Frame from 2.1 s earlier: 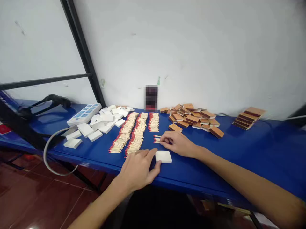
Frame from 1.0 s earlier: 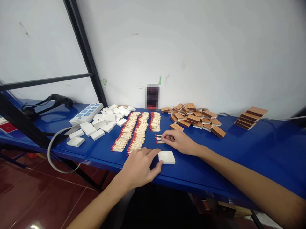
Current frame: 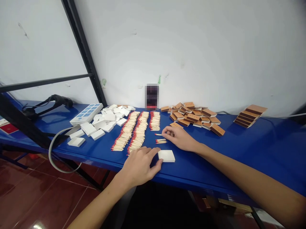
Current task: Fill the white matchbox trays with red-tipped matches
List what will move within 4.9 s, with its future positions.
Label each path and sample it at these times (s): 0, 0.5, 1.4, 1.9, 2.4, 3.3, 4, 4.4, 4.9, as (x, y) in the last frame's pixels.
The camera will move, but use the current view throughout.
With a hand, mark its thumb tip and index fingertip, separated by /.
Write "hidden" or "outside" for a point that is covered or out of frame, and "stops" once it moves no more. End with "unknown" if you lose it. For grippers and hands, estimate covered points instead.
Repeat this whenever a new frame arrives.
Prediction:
right hand: (162, 135)/(163, 138) (160, 132)/(160, 134) (161, 134)/(162, 137) (159, 130)/(158, 132) (159, 131)/(160, 134) (157, 129)/(156, 131) (160, 131)/(160, 133) (158, 129)/(157, 130) (158, 129)/(157, 130)

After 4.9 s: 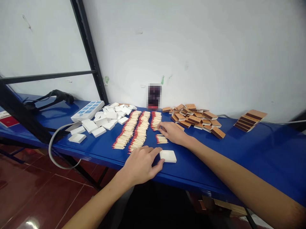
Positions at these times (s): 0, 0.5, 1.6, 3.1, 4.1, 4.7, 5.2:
left hand: (162, 160)/(162, 151) (162, 159)/(162, 151) (163, 160)/(162, 151) (162, 160)/(162, 152) (162, 161)/(163, 152) (162, 161)/(162, 147) (157, 136)/(161, 138)
right hand: (159, 129)/(158, 130) (159, 129)/(157, 131) (159, 129)/(158, 132) (162, 131)/(162, 134) (161, 140)/(160, 141) (162, 141)/(163, 143) (164, 141)/(163, 141)

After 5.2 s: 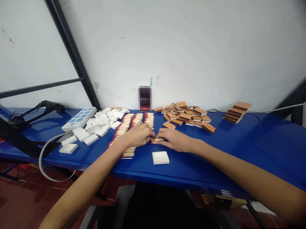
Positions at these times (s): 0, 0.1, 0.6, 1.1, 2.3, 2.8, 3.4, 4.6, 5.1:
white matchbox tray: (161, 158) (161, 158) (161, 158) (161, 157) (161, 154) (162, 155) (163, 157) (162, 154) (158, 151)
small bunch of red-tipped matches: (157, 141) (156, 140) (159, 139) (158, 139) (159, 153) (161, 153) (162, 156) (161, 153) (158, 150)
left hand: (150, 137)/(154, 139) (151, 138)/(154, 140) (151, 147)/(156, 148) (159, 157)/(162, 148) (159, 158)/(158, 151) (160, 159)/(159, 155) (161, 161)/(160, 157) (160, 158)/(157, 155) (157, 155)/(156, 144)
right hand: (156, 142)/(157, 142) (157, 142)/(156, 142) (158, 141)/(158, 142) (158, 140)/(159, 142) (161, 156)/(161, 153) (158, 145)/(156, 146) (160, 150)/(161, 152) (162, 141)/(164, 143) (160, 145)/(161, 147)

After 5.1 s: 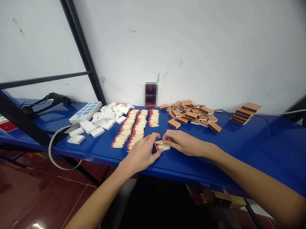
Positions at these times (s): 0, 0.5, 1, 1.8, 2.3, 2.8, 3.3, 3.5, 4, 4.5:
left hand: (161, 150)/(160, 140) (163, 151)/(162, 147) (164, 151)/(161, 149) (164, 153)/(165, 145) (165, 153)/(164, 147) stops
right hand: (165, 141)/(166, 143) (162, 143)/(166, 145) (164, 146)/(166, 146) (159, 129)/(157, 128) (157, 128)/(155, 126) (158, 128)/(157, 128) (156, 127)/(156, 128) (156, 129)/(156, 130) stops

